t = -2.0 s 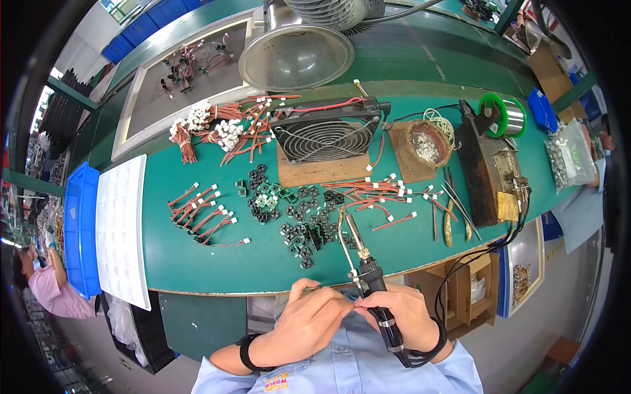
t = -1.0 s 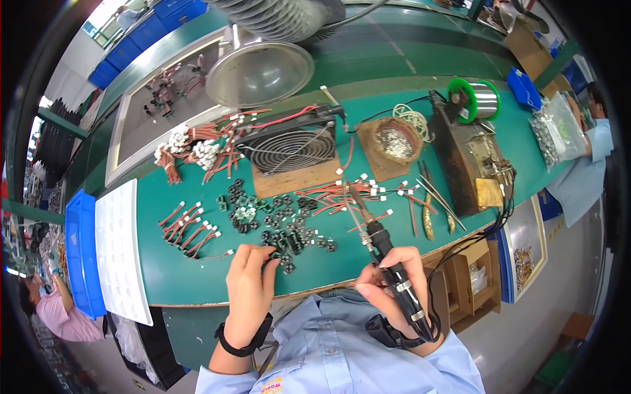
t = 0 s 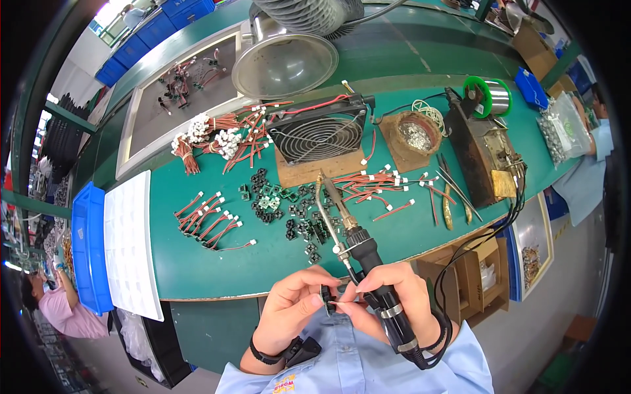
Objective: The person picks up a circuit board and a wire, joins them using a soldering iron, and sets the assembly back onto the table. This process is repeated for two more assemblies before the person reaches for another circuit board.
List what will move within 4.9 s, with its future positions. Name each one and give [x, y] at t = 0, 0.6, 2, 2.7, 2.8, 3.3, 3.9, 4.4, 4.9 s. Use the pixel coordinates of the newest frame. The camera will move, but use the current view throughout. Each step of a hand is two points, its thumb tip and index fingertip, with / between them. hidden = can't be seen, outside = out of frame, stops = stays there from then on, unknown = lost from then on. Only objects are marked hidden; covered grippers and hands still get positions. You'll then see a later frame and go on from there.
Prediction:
black soldering iron with solder feed tube: [368, 258] [378, 253] [390, 248] [456, 252] [476, 257] [497, 263] [435, 273] [363, 308] [360, 303]
small green circuit board: [327, 298] [344, 292] [356, 288] [418, 303] [430, 304] [441, 319] [307, 262] [294, 254] [294, 251]
red and black wire with white connector: [345, 301] [363, 294] [379, 285] [423, 296] [430, 297] [470, 304] [341, 231] [323, 228] [321, 224]
left hand: [318, 298]/[333, 284] [334, 292]/[348, 276] [350, 290]/[360, 275] [413, 306]/[419, 291] [427, 314]/[432, 300] [440, 325]/[444, 312] [300, 260]/[292, 259] [292, 254]/[285, 253] [293, 252]/[286, 250]
right hand: [344, 305]/[362, 281] [356, 299]/[376, 276] [372, 291]/[388, 263] [438, 298]/[455, 266] [452, 304]/[475, 271] [465, 312]/[495, 271] [410, 329]/[447, 267] [355, 329]/[364, 307] [353, 322]/[360, 300]

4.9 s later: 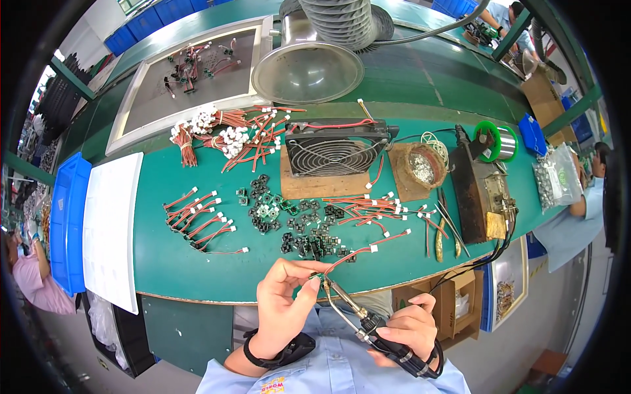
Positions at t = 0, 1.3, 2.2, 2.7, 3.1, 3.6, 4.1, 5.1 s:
black soldering iron with solder feed tube: [376, 332] [374, 338] [430, 259] [398, 236] [422, 259] [419, 279] [429, 273] [431, 270]
small green circuit board: [318, 279] [315, 284] [287, 286] [285, 282] [323, 291] [380, 309] [382, 306] [387, 300]
red and black wire with white connector: [350, 255] [347, 259] [317, 257] [307, 251] [344, 266] [391, 288] [400, 286] [405, 287]
red and black wire with white connector: [390, 238] [390, 238] [390, 238] [385, 264] [379, 287] [370, 293] [361, 299] [354, 309]
left hand: [317, 279]/[310, 277] [314, 287]/[306, 285] [280, 281]/[279, 282] [278, 282]/[273, 281] [323, 298]/[323, 285] [374, 310]/[382, 300] [378, 314]/[389, 304] [383, 298]/[382, 282]
right hand: [365, 349]/[378, 331] [363, 357]/[377, 337] [406, 275]/[421, 258] [393, 255]/[392, 243] [386, 283]/[417, 268] [393, 308]/[412, 290] [406, 304]/[421, 287] [402, 308]/[432, 285]

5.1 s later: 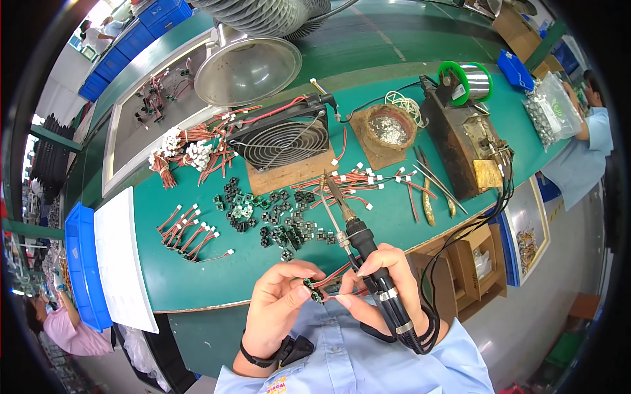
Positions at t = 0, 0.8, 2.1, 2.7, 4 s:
black soldering iron with solder feed tube: [366, 251] [332, 261] [340, 254] [340, 252] [317, 311]
small green circuit board: [314, 291] [298, 294] [306, 289] [306, 287] [240, 259]
red and black wire with white connector: [336, 274] [315, 283] [321, 279] [320, 277] [262, 241]
red and black wire with white connector: [340, 295] [318, 305] [326, 299] [328, 294] [246, 231]
left hand: [308, 289]/[307, 271] [288, 288]/[295, 278] [295, 284]/[302, 271] [295, 287]/[297, 272] [239, 259]/[236, 256]
right hand: [339, 298]/[362, 271] [313, 310]/[327, 291] [322, 304]/[332, 282] [323, 299]/[335, 275] [316, 330]/[314, 309]

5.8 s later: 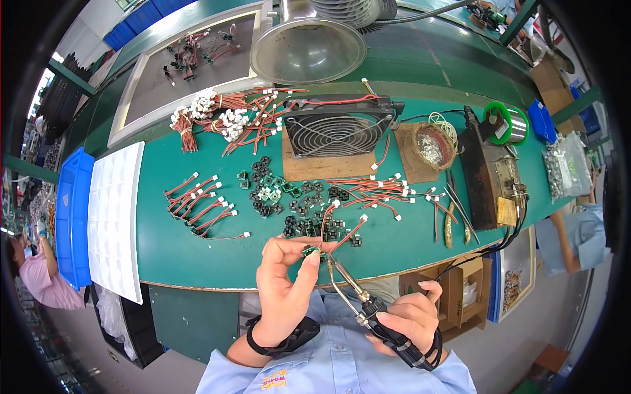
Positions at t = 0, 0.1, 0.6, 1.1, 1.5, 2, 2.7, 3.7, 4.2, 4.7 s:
black soldering iron with solder feed tube: [376, 315] [376, 316] [377, 318] [425, 290] [460, 243] [401, 320] [385, 330] [450, 213] [448, 219] [435, 268]
small green circuit board: [314, 253] [314, 253] [313, 254] [308, 255] [318, 276] [330, 275] [334, 277] [197, 242] [187, 236] [187, 236]
red and black wire with white connector: [348, 235] [348, 236] [348, 234] [353, 244] [360, 284] [341, 289] [342, 288] [226, 245] [210, 235] [210, 235]
red and black wire with white connector: [324, 220] [324, 220] [323, 219] [329, 226] [350, 259] [348, 271] [347, 276] [224, 238] [206, 220] [206, 220]
red and black wire with white connector: [385, 206] [385, 206] [385, 206] [385, 206] [385, 206] [385, 206] [385, 206] [385, 206] [394, 217] [383, 282]
left hand: [316, 255]/[307, 250] [316, 255]/[307, 251] [315, 258]/[307, 252] [306, 256]/[305, 254] [305, 278]/[306, 274] [324, 270]/[326, 267] [316, 282]/[318, 276] [198, 235]/[204, 228] [194, 233]/[184, 225] [357, 295]/[356, 286]
right hand: [369, 332]/[379, 314] [368, 333]/[378, 315] [368, 337]/[379, 320] [408, 314]/[435, 292] [438, 251]/[460, 227] [400, 349]/[407, 321] [385, 359]/[391, 332] [427, 221]/[439, 211] [422, 227]/[437, 214] [396, 294]/[418, 282]

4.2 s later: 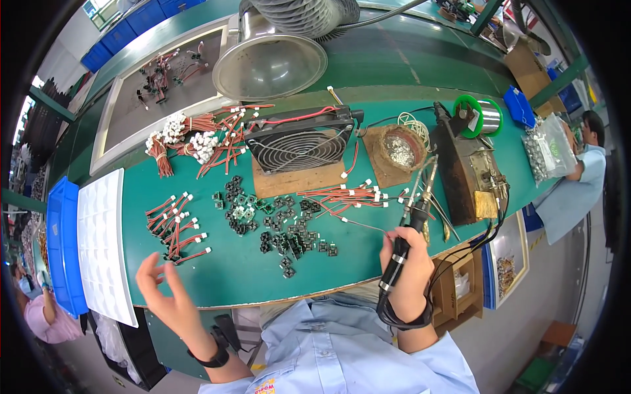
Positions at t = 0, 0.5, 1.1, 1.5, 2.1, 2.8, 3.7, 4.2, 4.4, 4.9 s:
black soldering iron with solder feed tube: [412, 231] [397, 284] [340, 321] [337, 336] [340, 291] [364, 277] [383, 265] [388, 261] [390, 260] [395, 256]
small green circuit board: hidden hidden hidden hidden [289, 335] [326, 315] [348, 302] [354, 300] [356, 300] [364, 297]
red and black wire with white connector: [367, 227] [360, 292] [342, 302] [340, 303] [337, 304] [340, 311] stops
left hand: [169, 265]/[159, 257] [322, 313]/[319, 306] [291, 343]/[280, 335] [229, 316]/[214, 308] [282, 336]/[290, 325] [319, 314]/[333, 300] [340, 303]/[354, 285] [346, 299]/[358, 284] [348, 299]/[360, 284] [355, 297]/[366, 282]
right hand: [386, 240]/[398, 228] [362, 310]/[379, 300] [318, 343]/[322, 344] [315, 348]/[324, 351] [316, 333]/[341, 310] [334, 322]/[363, 296] [360, 307]/[384, 281] [366, 303]/[392, 278] [368, 302]/[394, 276] [376, 299]/[399, 273]

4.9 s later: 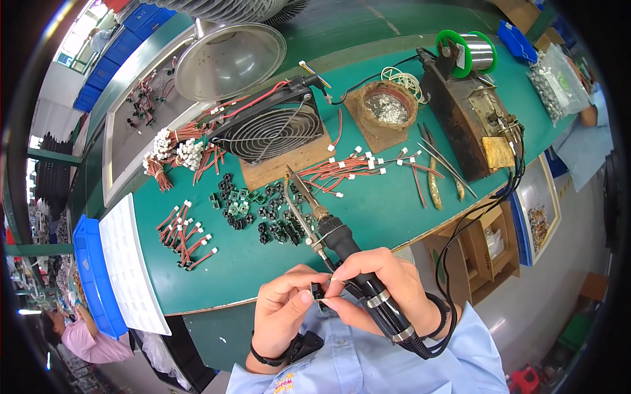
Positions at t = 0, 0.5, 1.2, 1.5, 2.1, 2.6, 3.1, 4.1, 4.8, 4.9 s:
black soldering iron with solder feed tube: [344, 247] [350, 246] [348, 251] [357, 248] [311, 327] [307, 327] [313, 327] [316, 333] [386, 204] [386, 202]
small green circuit board: [318, 296] [325, 297] [321, 306] [298, 304] [237, 281] [237, 283] [242, 284] [241, 288] [227, 337] [229, 338]
red and black wire with white connector: [334, 296] [343, 292] [335, 295] [322, 289] [252, 257] [253, 259] [258, 260] [258, 261] [260, 339] [262, 340]
left hand: [306, 297]/[322, 278] [317, 299]/[325, 282] [311, 309]/[314, 295] [294, 311]/[284, 300] [238, 283]/[228, 280] [240, 285]/[230, 283] [243, 285]/[234, 284] [242, 291]/[230, 289] [215, 331]/[223, 320] [215, 331]/[225, 321]
right hand: [329, 300]/[342, 272] [341, 298]/[351, 264] [333, 308]/[347, 274] [324, 295]/[338, 273] [313, 346]/[308, 334] [314, 341]/[299, 334] [317, 344]/[307, 331] [316, 353]/[314, 334] [377, 214]/[378, 189] [379, 212]/[378, 191]

